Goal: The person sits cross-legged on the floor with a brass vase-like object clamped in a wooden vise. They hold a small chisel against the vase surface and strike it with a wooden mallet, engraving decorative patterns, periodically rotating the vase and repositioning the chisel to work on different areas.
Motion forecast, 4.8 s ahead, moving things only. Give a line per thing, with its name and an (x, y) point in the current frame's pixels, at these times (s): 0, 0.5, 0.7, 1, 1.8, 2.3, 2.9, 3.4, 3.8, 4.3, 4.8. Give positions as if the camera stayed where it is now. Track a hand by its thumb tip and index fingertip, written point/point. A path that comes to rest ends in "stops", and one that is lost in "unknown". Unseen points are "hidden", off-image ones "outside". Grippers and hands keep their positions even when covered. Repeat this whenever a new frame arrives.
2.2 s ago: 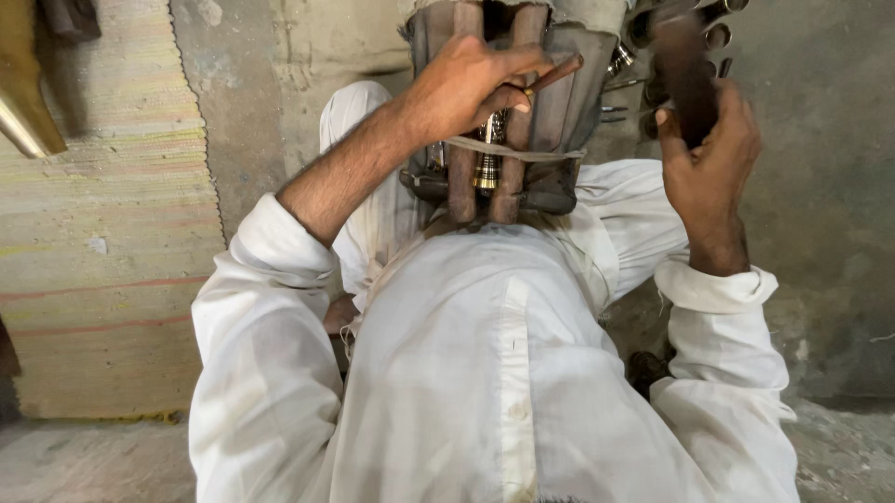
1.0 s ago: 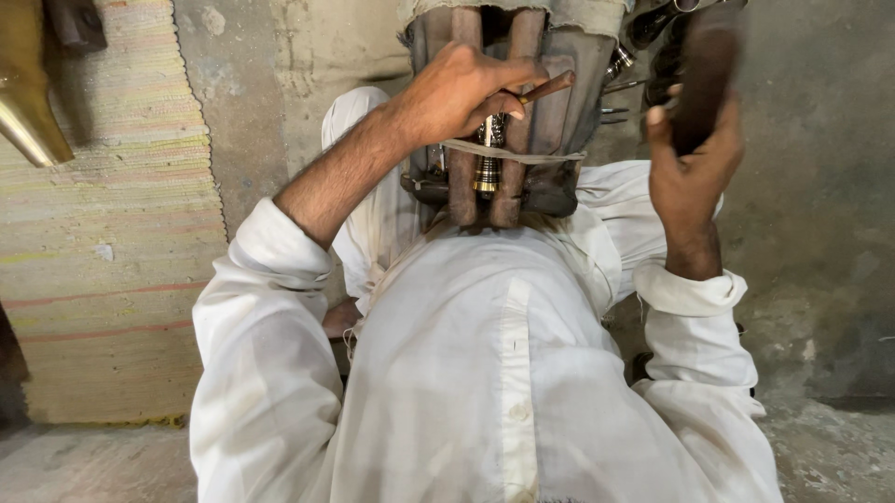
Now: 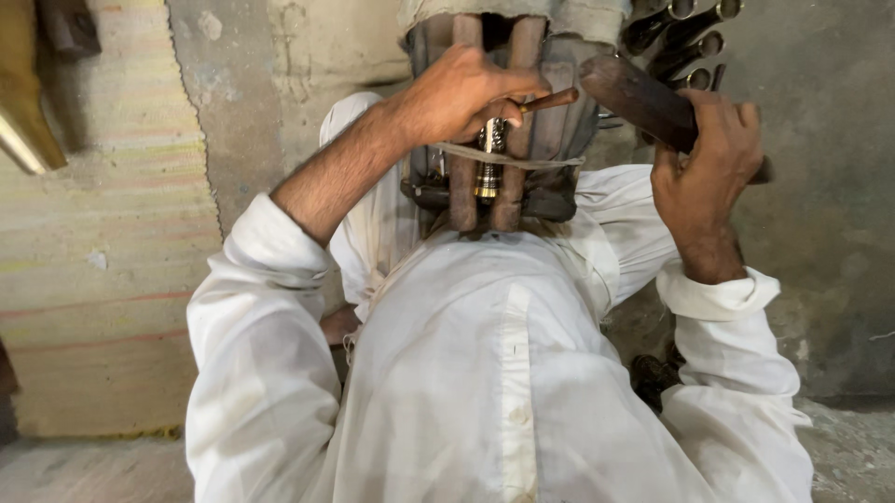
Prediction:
small wooden-handled chisel: (545, 102) (544, 105) (544, 104) (548, 94) (538, 63) (550, 100) (551, 103) (545, 113) (542, 115) (543, 116) (552, 116)
dark wooden mallet stick: (660, 112) (698, 114) (675, 119) (676, 109) (629, 128) (627, 144) (648, 148) (689, 160) (684, 164) (662, 170) (683, 163)
left hand: (524, 117)/(543, 93) (520, 118)/(545, 88) (517, 119)/(543, 90) (531, 117)/(549, 78) (523, 93)/(536, 52) (528, 119)/(543, 93) (525, 111)/(545, 91) (509, 107)/(545, 93) (511, 109)/(542, 96) (507, 102)/(540, 100) (528, 134)/(552, 100)
right hand: (670, 137)/(686, 108) (672, 127)/(716, 101) (672, 137)/(703, 109) (664, 137)/(691, 117) (608, 174)/(624, 151) (595, 178)/(632, 147) (630, 179)/(668, 142) (647, 183)/(676, 145) (657, 183)/(692, 152) (648, 193)/(668, 154) (633, 178)/(679, 159)

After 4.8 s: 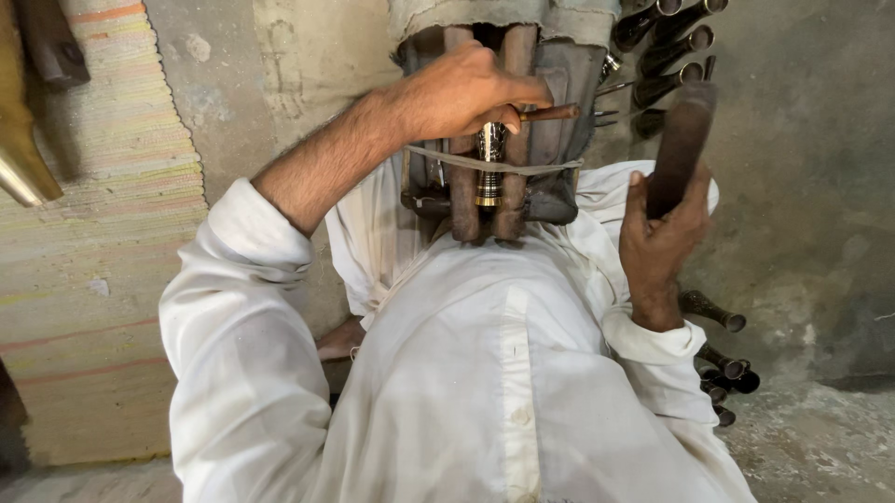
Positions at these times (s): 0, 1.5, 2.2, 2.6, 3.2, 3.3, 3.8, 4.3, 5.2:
small wooden-handled chisel: (545, 115) (546, 80) (535, 84) (537, 90) (538, 97) (539, 94) (529, 83) (412, 60) (462, 65)
dark wooden mallet stick: (678, 154) (656, 115) (626, 115) (621, 119) (667, 119) (634, 119) (630, 127) (480, 52) (572, 37)
left hand: (522, 133)/(544, 98) (521, 106)/(538, 65) (512, 111)/(526, 73) (510, 112)/(533, 77) (515, 118)/(534, 82) (518, 116)/(533, 82) (515, 104)/(529, 68) (443, 88)/(425, 60) (481, 82)/(457, 54)
right hand: (630, 172)/(674, 150) (611, 144)/(636, 124) (621, 141)/(652, 115) (619, 149)/(645, 120) (629, 155)/(652, 128) (631, 152)/(658, 128) (639, 159)/(650, 124) (453, 90)/(489, 68) (526, 59)/(517, 32)

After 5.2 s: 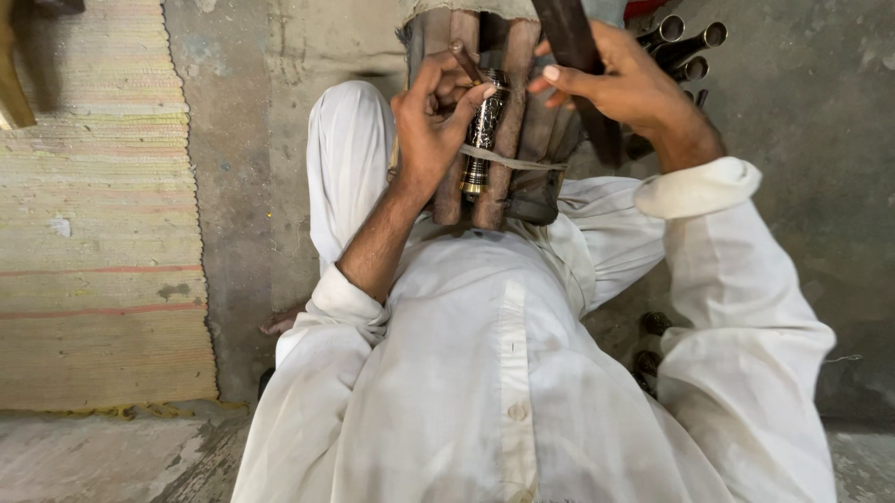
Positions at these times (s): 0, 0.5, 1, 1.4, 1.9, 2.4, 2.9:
small wooden-handled chisel: (468, 64) (478, 73) (477, 72) (481, 69) (482, 71) (478, 77) (481, 87)
dark wooden mallet stick: (578, 53) (621, 29) (600, 21) (610, 13) (620, 20) (607, 32) (605, 44)
left hand: (485, 85)/(465, 53) (493, 93)/(474, 63) (491, 93)/(469, 67) (493, 94)/(472, 62) (490, 95)/(470, 63) (491, 100)/(472, 64) (497, 110)/(480, 93)
right hand: (532, 67)/(526, 40) (640, 38)/(647, 31) (677, 28)/(677, 23) (679, 32)/(687, 27) (677, 34)/(673, 25) (683, 40)/(677, 27) (680, 50)/(679, 36)

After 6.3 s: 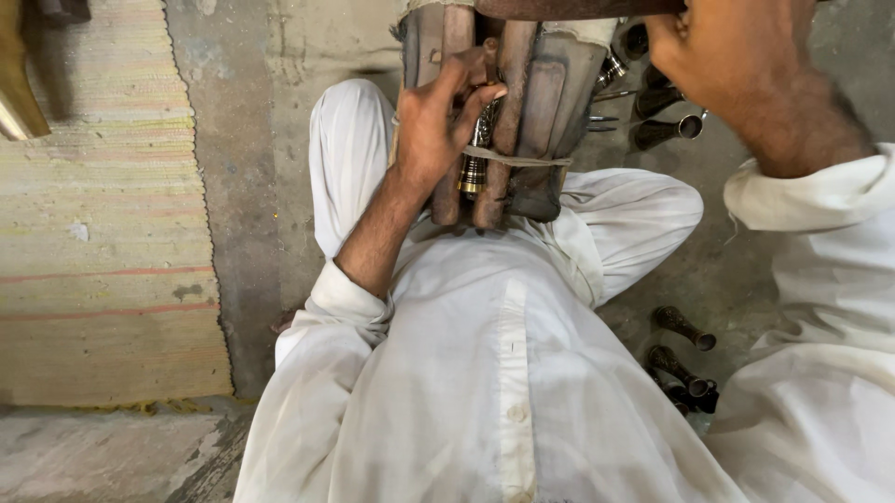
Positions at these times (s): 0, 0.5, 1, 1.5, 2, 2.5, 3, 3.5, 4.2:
small wooden-handled chisel: (491, 59) (493, 59) (436, 39) (526, 52) (520, 63) (528, 55) (532, 62) (528, 54) (523, 49)
dark wooden mallet stick: (608, 6) (616, 12) (610, 25) (609, 39) (643, 55) (663, 52) (674, 58) (658, 46) (673, 61)
left hand: (492, 88)/(479, 49) (497, 85)/(479, 48) (461, 63)/(434, 34) (509, 84)/(506, 44) (512, 85)/(504, 53) (514, 85)/(509, 45) (517, 93)/(513, 56) (514, 85)/(506, 52) (509, 80)/(511, 34)
right hand: (669, 1)/(678, 11) (691, 13)/(698, 15) (619, 57)/(638, 10) (607, 64)/(618, 24) (662, 67)/(669, 30) (671, 65)/(679, 37) (687, 71)/(683, 35) (678, 65)/(680, 31) (682, 82)/(681, 47)

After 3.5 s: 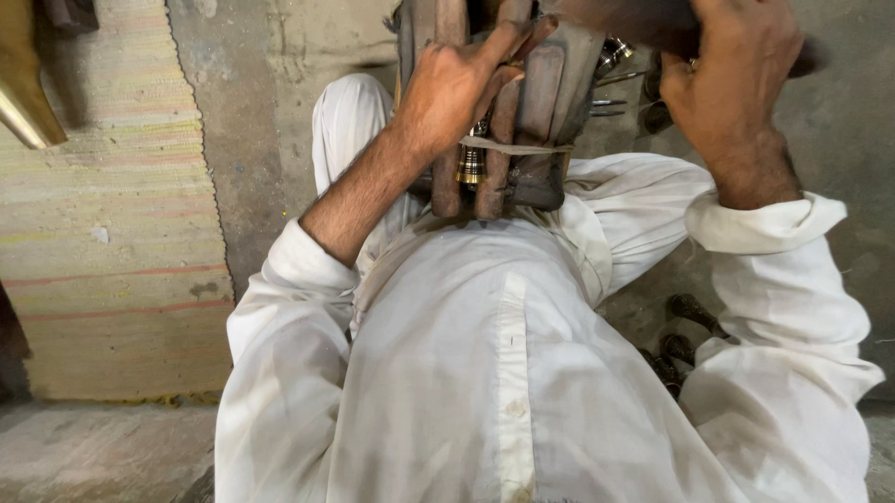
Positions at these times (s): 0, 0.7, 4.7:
small wooden-handled chisel: (533, 39) (528, 34) (510, 47)
dark wooden mallet stick: (668, 24) (685, 39) hidden
left hand: (520, 72)/(510, 38) (514, 67)/(514, 20) (506, 81)/(496, 39)
right hand: (690, 42)/(692, 6) (696, 60)/(693, 23) unknown

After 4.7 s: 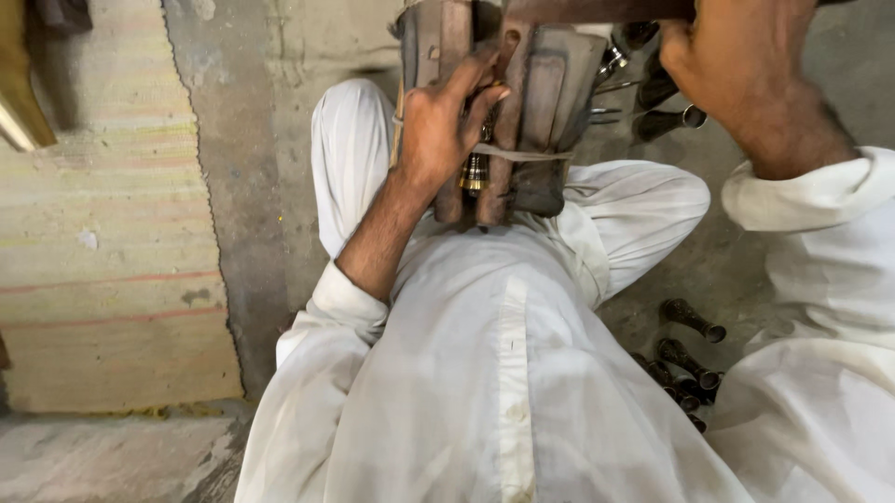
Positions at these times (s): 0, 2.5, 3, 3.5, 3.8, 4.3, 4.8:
dark wooden mallet stick: hidden (622, 13) (630, 11) (660, 6) (705, 2) (672, 15) (653, 22)

